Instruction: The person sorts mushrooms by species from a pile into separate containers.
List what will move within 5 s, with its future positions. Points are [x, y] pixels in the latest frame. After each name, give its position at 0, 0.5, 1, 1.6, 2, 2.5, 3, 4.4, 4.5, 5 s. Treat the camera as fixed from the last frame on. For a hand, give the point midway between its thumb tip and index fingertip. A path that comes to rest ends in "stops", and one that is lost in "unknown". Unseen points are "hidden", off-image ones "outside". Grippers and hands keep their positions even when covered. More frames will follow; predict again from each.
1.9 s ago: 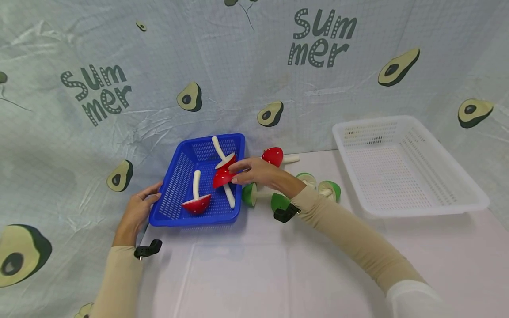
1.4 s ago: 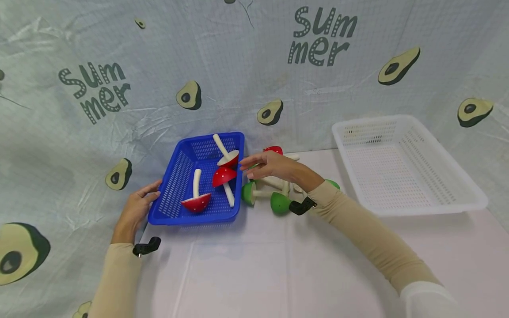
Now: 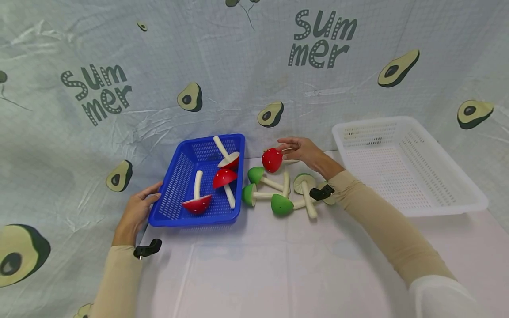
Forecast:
red-capped toy mushroom: [275, 160] [275, 160] [275, 160] [277, 164] [279, 163] [278, 164] [274, 160] [261, 144] [259, 143] [244, 148]
right hand: [278, 149] [280, 150] [282, 153] [284, 160] [289, 164] [287, 166] [288, 163] [267, 159] [265, 159] [251, 164]

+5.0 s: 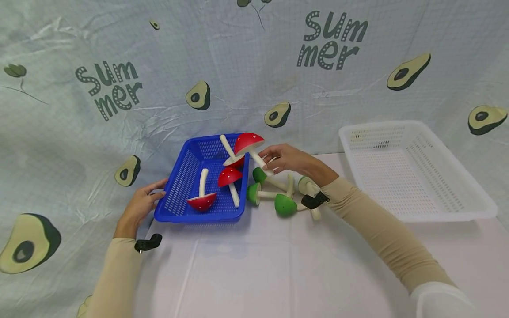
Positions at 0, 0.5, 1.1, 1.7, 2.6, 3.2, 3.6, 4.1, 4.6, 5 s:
red-capped toy mushroom: [251, 148] [237, 156] [226, 164] [220, 170] [213, 160] stops
left hand: [163, 185] [163, 185] [164, 186] [163, 185] [163, 186] [163, 186] [163, 186] [163, 186] [164, 180] [177, 171]
right hand: [257, 163] [243, 169] [233, 175] [226, 180] [224, 182] [238, 177] [245, 176] [255, 175] [274, 168] [294, 168]

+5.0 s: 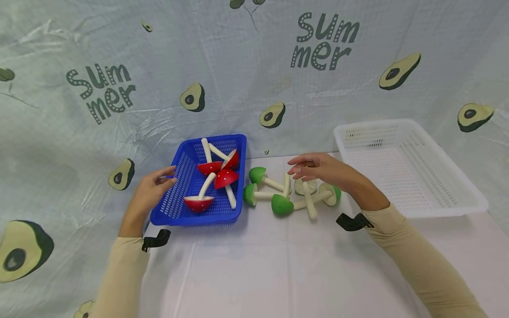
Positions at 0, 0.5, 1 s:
left hand: [172, 173] [202, 166] [226, 169]
right hand: [289, 168] [331, 159] [381, 155]

